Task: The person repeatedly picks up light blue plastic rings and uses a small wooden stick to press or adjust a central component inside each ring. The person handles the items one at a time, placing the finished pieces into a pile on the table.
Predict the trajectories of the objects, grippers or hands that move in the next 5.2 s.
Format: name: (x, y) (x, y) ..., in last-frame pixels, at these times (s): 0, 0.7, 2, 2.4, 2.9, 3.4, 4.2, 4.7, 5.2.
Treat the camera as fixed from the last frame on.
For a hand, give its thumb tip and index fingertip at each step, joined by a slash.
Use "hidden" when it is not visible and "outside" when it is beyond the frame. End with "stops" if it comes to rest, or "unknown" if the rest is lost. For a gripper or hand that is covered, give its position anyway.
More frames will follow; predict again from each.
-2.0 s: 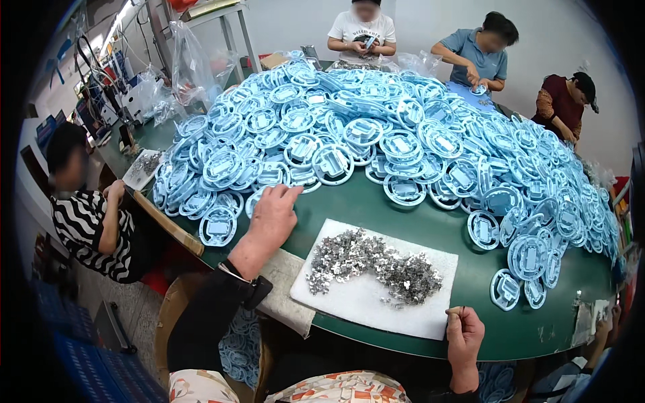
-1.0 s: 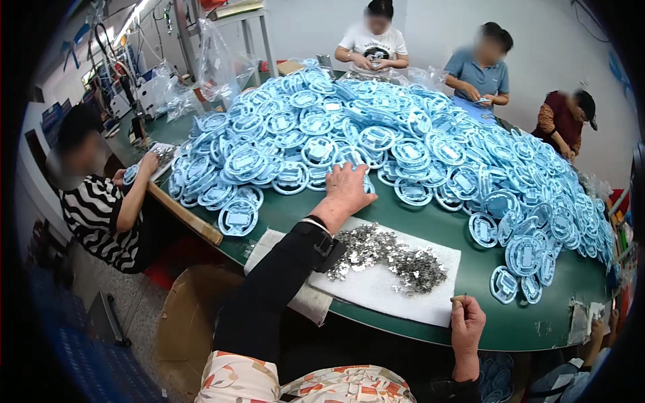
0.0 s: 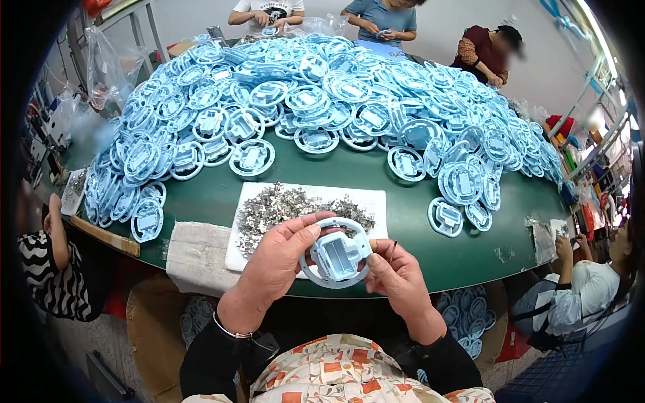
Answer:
light blue plastic ring: (337, 253) (346, 273) (302, 311) (304, 294) (315, 282) stops
thin stick tool: (394, 247) (396, 272) (335, 246) (332, 247) (338, 257) (343, 268) (329, 262) (338, 259) (346, 256)
small metal clip: hidden hidden (323, 249) (317, 250) (329, 254) (331, 269) hidden hidden hidden
left hand: (315, 225)/(331, 214) (325, 257)/(337, 249) (294, 287)/(309, 291) (305, 266)/(313, 265) (321, 256)/(323, 257) (312, 250)/(320, 248) (324, 262)/(322, 250) (313, 249)/(320, 246) (311, 249)/(319, 247)
right hand: (372, 256)/(361, 252) (376, 285)/(368, 282) (338, 251)/(337, 243) (328, 254)/(328, 248) (336, 262)/(338, 258) (341, 275)/(342, 269) (338, 269)/(342, 262) (352, 281)/(334, 260) (355, 284)/(337, 265)

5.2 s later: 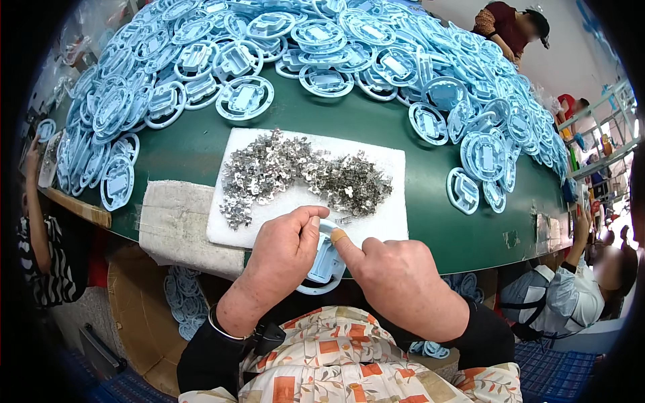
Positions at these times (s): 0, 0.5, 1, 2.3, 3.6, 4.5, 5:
light blue plastic ring: (319, 258) (340, 267) (333, 254) (337, 269) (273, 241) (279, 240) (283, 250)
thin stick tool: (359, 229) (369, 226) (396, 234) hidden hidden hidden hidden
left hand: (316, 218)/(324, 214) (329, 234)/(342, 223) (327, 231)/(355, 223) (328, 227)/(334, 225) (280, 212)/(284, 211) (285, 216)/(287, 212) (290, 221)/(293, 219)
right hand: (367, 264)/(346, 239) (370, 249)/(356, 251) (391, 252)/(372, 241) (462, 254)/(449, 236) (552, 251)/(553, 248) (554, 250)/(555, 246) (533, 253)/(533, 252)

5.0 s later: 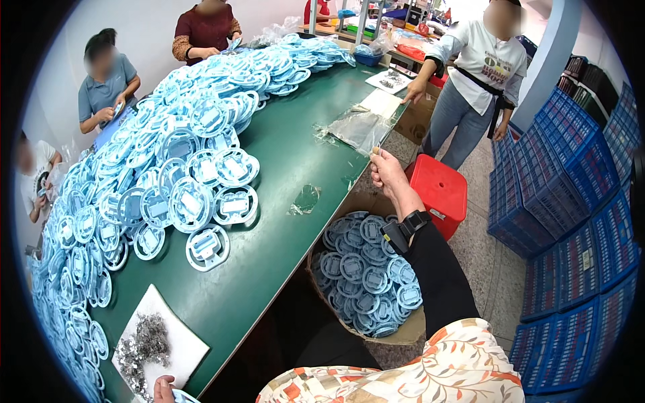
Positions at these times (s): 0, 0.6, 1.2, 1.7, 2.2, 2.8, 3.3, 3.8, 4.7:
light blue plastic ring: (183, 397) outside outside outside (195, 401) (182, 371) (203, 389) (187, 393) (185, 396)
thin stick tool: hidden hidden (197, 398) hidden hidden (181, 338) hidden hidden hidden
left hand: (164, 383)/(171, 377) (170, 382)/(179, 383) (165, 384)/(174, 382) (172, 385)/(183, 380) (165, 382)/(174, 373) (163, 377)/(165, 364) (184, 382)/(189, 372) (162, 382)/(163, 373) (160, 381)/(161, 373)
right hand: (371, 155)/(370, 153) (294, 271)/(281, 257) (207, 392)/(202, 388) (214, 357)/(210, 355) (208, 322)/(207, 321) (180, 357)/(184, 354) (199, 354)/(198, 347) (188, 326)/(186, 320) (200, 263)/(184, 236)

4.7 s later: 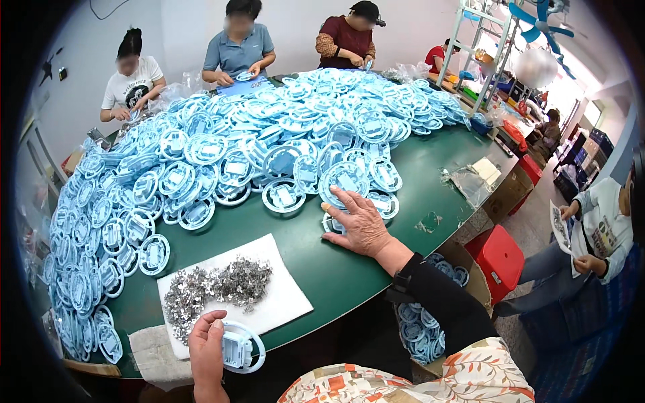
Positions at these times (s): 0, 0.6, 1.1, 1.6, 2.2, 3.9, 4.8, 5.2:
light blue plastic ring: (238, 347) (227, 350) (227, 353) (230, 350) (230, 342) (284, 372) (326, 333) (312, 336)
small white foam pad with metal clips: (491, 154) (491, 154) (491, 154) (491, 154) (491, 154) (491, 154) (351, 242) (341, 241)
light blue plastic ring: (341, 223) (340, 225) (336, 210) (333, 181) stops
light blue plastic ring: (344, 184) (339, 188) (332, 174) (330, 153) stops
light blue plastic ring: (380, 205) (380, 205) (380, 205) (380, 205) (374, 193) (369, 184) stops
light blue plastic ring: (384, 175) (384, 175) (387, 176) (397, 168) stops
left hand: (218, 323)/(224, 316) (209, 324)/(215, 316) (207, 326)/(214, 318) (209, 324)/(218, 319) (210, 315)/(218, 311) (268, 342)/(277, 341) (328, 295)/(313, 285) (311, 299)/(304, 292)
right hand: (329, 236)/(328, 207) (339, 238)/(332, 200) (333, 217)/(325, 182) (324, 183)/(322, 157) (375, 211)/(379, 197) (423, 295)/(419, 296) (407, 226)/(406, 222) (398, 220)/(399, 213)

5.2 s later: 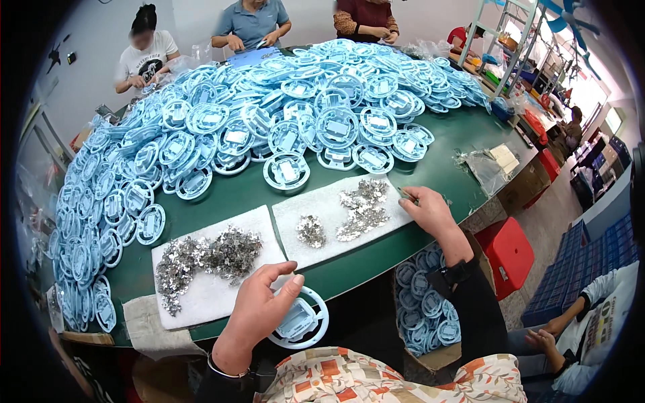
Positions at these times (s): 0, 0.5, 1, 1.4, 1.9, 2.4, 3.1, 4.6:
light blue plastic ring: (296, 317) (281, 311) (287, 327) (273, 311) (267, 312) (233, 328) stops
thin stick tool: (405, 193) hidden hidden hidden (317, 295) (270, 280) (223, 276) (252, 291)
left hand: (297, 279)/(293, 270) (253, 279)/(268, 281) (267, 311)/(279, 304) (247, 300)/(257, 290) (238, 298)/(252, 291) (210, 306)/(221, 301) (223, 312)/(233, 308) (217, 305)/(229, 302)
right hand: (403, 200)/(406, 192) (327, 314)/(316, 300) (311, 317)/(303, 316) (299, 304)/(293, 302) (295, 312)/(290, 312) (266, 285)/(261, 277) (227, 276)/(227, 272) (258, 286)/(253, 280)

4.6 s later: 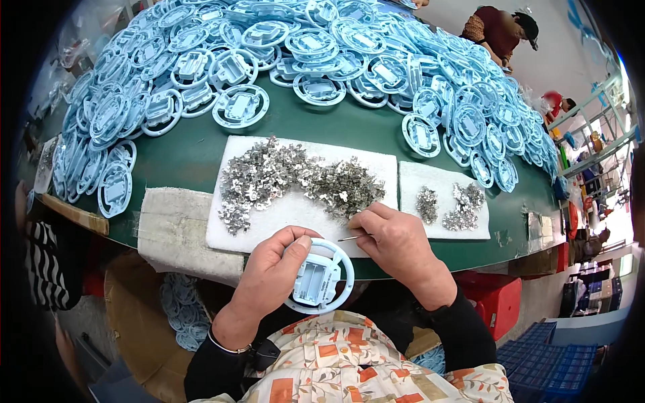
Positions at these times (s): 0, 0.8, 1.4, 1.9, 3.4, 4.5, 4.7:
light blue plastic ring: (317, 276) (317, 276) (317, 280) (323, 259) (332, 293) (338, 290) (335, 280)
thin stick tool: (351, 238) (352, 233) (361, 229) (377, 220) (373, 275) (398, 233) hidden
small metal clip: hidden (344, 226) (352, 227) (352, 225) (357, 244) (369, 258) (376, 262)
left hand: (306, 239)/(319, 241) (306, 240)/(319, 243) (310, 243)/(322, 243) (343, 226)/(338, 223) (350, 241)/(356, 251) (359, 264)/(358, 260) (339, 251)/(349, 248)
right hand: (360, 235)/(359, 227) (359, 231)/(355, 221) (363, 235)/(363, 227) (367, 232)/(370, 224) (371, 252)/(374, 244) (374, 254)/(372, 257) (381, 263)/(383, 262)

